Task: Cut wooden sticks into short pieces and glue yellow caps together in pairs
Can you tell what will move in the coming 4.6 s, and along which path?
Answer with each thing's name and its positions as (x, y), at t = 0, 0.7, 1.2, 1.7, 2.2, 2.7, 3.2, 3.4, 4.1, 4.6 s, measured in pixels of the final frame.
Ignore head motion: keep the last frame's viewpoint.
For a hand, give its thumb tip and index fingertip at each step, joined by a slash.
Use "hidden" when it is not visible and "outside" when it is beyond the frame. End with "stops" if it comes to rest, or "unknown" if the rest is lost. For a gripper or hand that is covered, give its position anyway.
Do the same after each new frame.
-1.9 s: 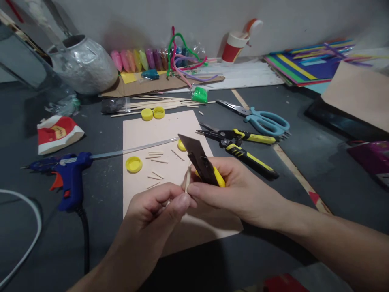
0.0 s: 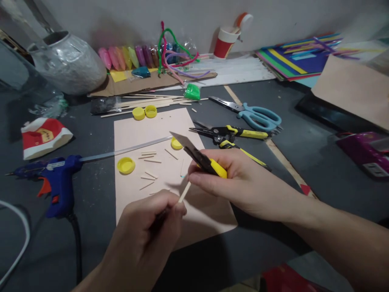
yellow and black utility knife: (202, 159) (201, 158) (194, 175) (185, 181) (182, 187) (181, 183) (180, 180) (181, 183) (182, 183) (183, 178)
bunch of short wooden sticks: (184, 192) (185, 195) (168, 191) (163, 192) (163, 196) (161, 194) (162, 191) (162, 193) (158, 191) (158, 191)
left hand: (181, 202)/(181, 225) (179, 203)/(182, 216) (174, 192)/(170, 222) (166, 190)/(162, 218) (166, 194)/(161, 216) (163, 193)/(151, 223) (164, 194)/(158, 220) (164, 194)/(154, 222) (160, 193)/(153, 219) (162, 188)/(149, 220)
right hand: (189, 175)/(200, 187) (187, 182)/(202, 190) (211, 174)/(199, 173) (209, 172)/(202, 178) (202, 184)/(198, 188) (207, 175)/(202, 179) (200, 182)/(196, 185) (200, 183)/(197, 186) (203, 179)/(200, 182) (203, 178)/(200, 182)

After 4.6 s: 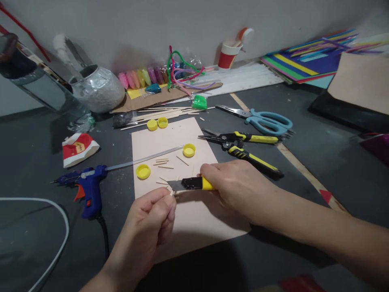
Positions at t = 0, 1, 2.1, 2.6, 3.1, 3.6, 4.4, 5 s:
yellow and black utility knife: (194, 183) (201, 178) (199, 166) (192, 186) (201, 165) (206, 158) (211, 167) (212, 164)
bunch of short wooden sticks: (173, 194) (191, 202) (171, 190) (175, 197) (168, 189) (176, 199) (198, 205) (199, 204)
left hand: (175, 192)/(166, 220) (191, 202)/(194, 228) (175, 193)/(175, 216) (179, 191)/(180, 210) (173, 187)/(177, 206) (177, 194)/(177, 220) (196, 206)/(201, 225) (199, 207)/(202, 229)
right hand: (214, 183)/(210, 187) (191, 190)/(201, 203) (224, 166)/(221, 169) (213, 182)/(209, 187) (221, 166)/(215, 167) (227, 163)/(223, 165) (200, 188)/(219, 197) (199, 188)/(216, 198)

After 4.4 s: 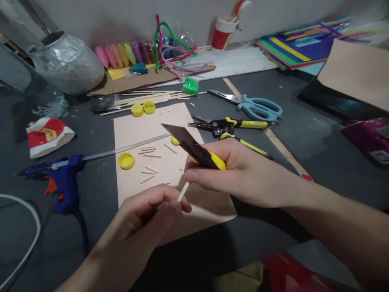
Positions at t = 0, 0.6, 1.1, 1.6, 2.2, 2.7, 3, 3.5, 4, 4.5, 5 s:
yellow and black utility knife: (198, 151) (199, 147) (198, 149) (190, 168) (190, 158) (192, 147) (185, 174) (182, 181) (193, 149) (192, 149) (198, 144)
bunch of short wooden sticks: (183, 192) (185, 192) (182, 191) (170, 186) (183, 195) (182, 189) (168, 187) (161, 194) (174, 182) (181, 190) (184, 190)
left hand: (181, 193)/(186, 212) (184, 195)/(187, 217) (179, 193)/(185, 215) (167, 182)/(174, 188) (187, 192)/(187, 209) (186, 194)/(190, 219) (170, 186)/(174, 212) (165, 187)/(172, 208) (175, 191)/(179, 219) (180, 194)/(187, 215) (191, 207)/(194, 216)
right hand: (185, 174)/(206, 183) (184, 174)/(202, 184) (181, 174)/(198, 184) (175, 193)/(199, 196) (175, 188)/(187, 189) (175, 171)/(189, 176) (180, 177)/(195, 175) (178, 184)/(200, 185) (173, 178)/(184, 182) (177, 184)/(198, 195) (176, 169)/(205, 184)

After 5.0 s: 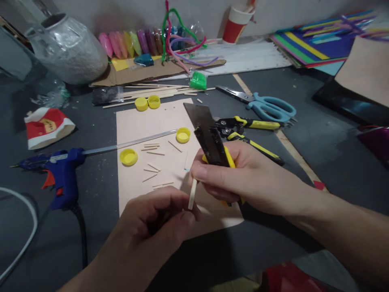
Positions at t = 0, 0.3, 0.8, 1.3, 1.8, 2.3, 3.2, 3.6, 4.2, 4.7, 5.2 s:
yellow and black utility knife: (211, 144) (206, 149) (202, 157) (237, 101) (215, 95) (225, 99) stops
bunch of short wooden sticks: (193, 194) (190, 193) (188, 187) (176, 178) (159, 169) (166, 175) (157, 187) (160, 184) (153, 184) (154, 186) (156, 187)
left hand: (199, 213)/(203, 222) (191, 201)/(193, 223) (187, 196)/(186, 223) (179, 183)/(174, 205) (163, 176)/(159, 197) (168, 186)/(167, 199) (144, 156)/(163, 157) (142, 155)/(161, 155) (148, 160)/(157, 154) (151, 165)/(163, 160) (161, 175)/(165, 196)
right hand: (186, 170)/(218, 189) (182, 176)/(210, 199) (181, 189)/(195, 196) (237, 111)/(238, 104) (212, 106)/(213, 97) (173, 144)/(182, 151) (155, 183)/(157, 178) (157, 196)/(159, 175) (154, 196)/(155, 176) (152, 194)/(154, 172) (149, 206)/(154, 173)

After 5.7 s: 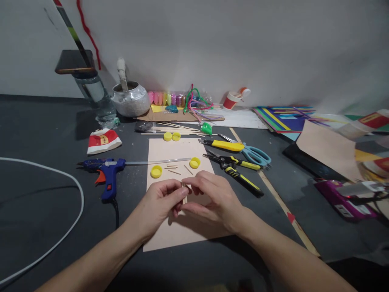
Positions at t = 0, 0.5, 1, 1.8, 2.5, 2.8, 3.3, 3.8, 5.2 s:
bunch of short wooden sticks: (184, 195) (179, 187) (179, 184) (184, 193) (182, 190) (182, 190) (183, 188) (184, 192) (188, 199)
left hand: (191, 187)/(191, 196) (187, 178)/(181, 187) (185, 178)/(182, 186) (190, 184)/(186, 195) (191, 184)/(190, 191) (191, 184)/(189, 191) (189, 185)/(185, 197) (191, 187)/(186, 201) (195, 195)/(192, 207)
right hand: (180, 207)/(182, 188) (194, 174)/(197, 177) (189, 179)/(191, 185) (183, 206)/(175, 178) (205, 174)/(199, 175) (200, 179)/(201, 184) (187, 188)/(192, 194) (183, 210)/(176, 175) (185, 211)/(173, 189)

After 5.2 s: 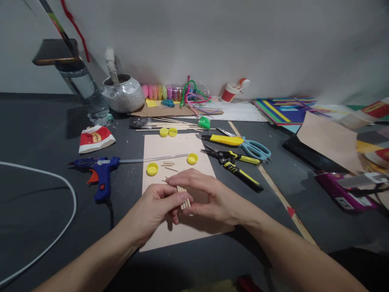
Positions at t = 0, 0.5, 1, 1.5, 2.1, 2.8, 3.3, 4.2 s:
bunch of short wooden sticks: (184, 198) (187, 201) (185, 199) (184, 204) (185, 204) (171, 182) (183, 196) (177, 186)
left hand: (192, 193)/(189, 206) (193, 189)/(198, 205) (188, 188)/(190, 205) (192, 197)/(191, 209) (190, 194)/(184, 214) (177, 174)/(181, 180) (187, 187)/(186, 203) (186, 181)/(181, 188)
right hand: (180, 211)/(168, 188) (182, 218)/(168, 187) (182, 215)/(168, 183) (181, 226)/(167, 181) (182, 219)/(168, 187) (190, 175)/(178, 159) (179, 214)/(172, 186) (189, 188)/(184, 168)

